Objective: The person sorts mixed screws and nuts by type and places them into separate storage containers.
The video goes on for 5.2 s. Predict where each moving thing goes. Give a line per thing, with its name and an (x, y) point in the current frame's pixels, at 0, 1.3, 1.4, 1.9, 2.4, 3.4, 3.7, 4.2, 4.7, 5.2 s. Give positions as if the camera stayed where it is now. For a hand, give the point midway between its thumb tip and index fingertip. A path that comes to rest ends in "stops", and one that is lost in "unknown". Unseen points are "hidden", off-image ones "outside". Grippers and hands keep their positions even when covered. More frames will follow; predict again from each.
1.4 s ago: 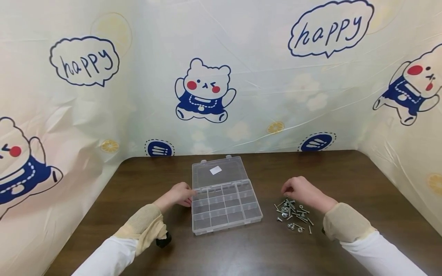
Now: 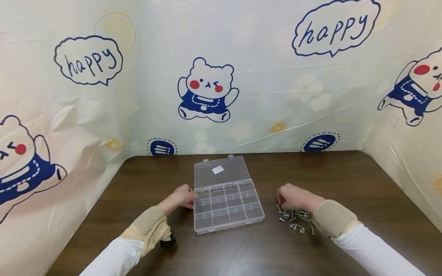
long silver screw: (281, 205) (256, 175) (253, 175) (247, 180) (247, 182) (246, 191) stops
right hand: (277, 205) (253, 175) (250, 175) (243, 180) (242, 182) (264, 191) (273, 196) (283, 207) (291, 215) (294, 219)

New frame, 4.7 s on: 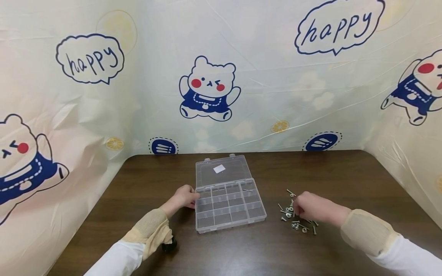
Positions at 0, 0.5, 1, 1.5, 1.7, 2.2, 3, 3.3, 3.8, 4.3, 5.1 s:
long silver screw: (298, 215) (297, 216) (297, 216) (295, 207) (290, 200) (278, 187) (253, 173) (248, 174) (247, 179) (247, 184) (247, 184)
right hand: (293, 215) (296, 218) (296, 219) (292, 210) (287, 204) (273, 188) (248, 173) (242, 175) (242, 179) (253, 186) (268, 200)

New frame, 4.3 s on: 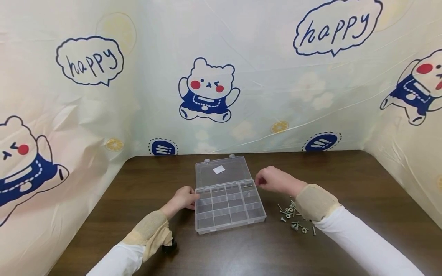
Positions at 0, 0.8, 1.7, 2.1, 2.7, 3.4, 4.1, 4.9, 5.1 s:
long silver screw: (292, 220) (292, 220) (292, 220) (291, 219) (290, 219) (282, 207) (270, 196) (255, 180) (253, 178)
right hand: (253, 186) (268, 201) (284, 216) (287, 220) (289, 222) (280, 209) (266, 198) (250, 181) (246, 179)

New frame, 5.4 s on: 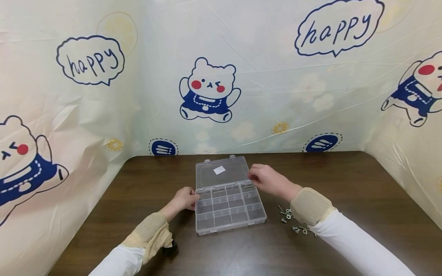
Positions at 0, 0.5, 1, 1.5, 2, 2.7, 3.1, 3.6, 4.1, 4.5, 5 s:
long silver screw: (303, 228) (303, 228) (303, 228) (303, 228) (303, 228) (303, 228) (300, 227) (299, 227) (291, 209) (282, 199) (269, 186)
right hand: (245, 180) (247, 183) (263, 195) (274, 206) (284, 213) (294, 226) (295, 228) (295, 227) (287, 211) (277, 200) (264, 187)

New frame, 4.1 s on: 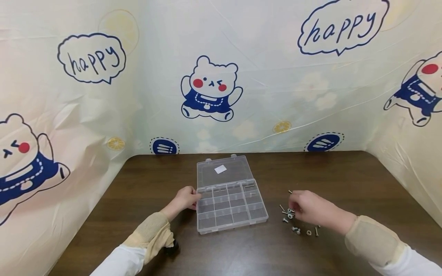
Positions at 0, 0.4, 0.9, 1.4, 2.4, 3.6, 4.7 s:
long silver screw: (292, 209) (284, 198) (271, 185) (259, 181) (247, 182) (250, 189) (250, 189)
right hand: (289, 211) (279, 199) (265, 186) (254, 182) (242, 183) (267, 200) (279, 214)

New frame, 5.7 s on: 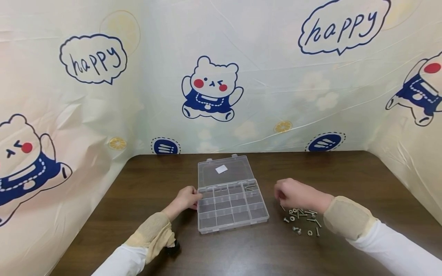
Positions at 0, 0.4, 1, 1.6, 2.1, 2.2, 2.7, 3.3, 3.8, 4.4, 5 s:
short silver screw: (277, 199) (267, 189) (251, 187) (253, 193) (253, 207) stops
short silver screw: hidden hidden hidden hidden hidden hidden (292, 192) (290, 191) (289, 191) (279, 184) (258, 183)
right hand: (274, 199) (264, 190) (247, 188) (249, 193) (270, 191) (272, 190) (279, 189) (284, 192) (285, 192) (274, 184) (253, 185)

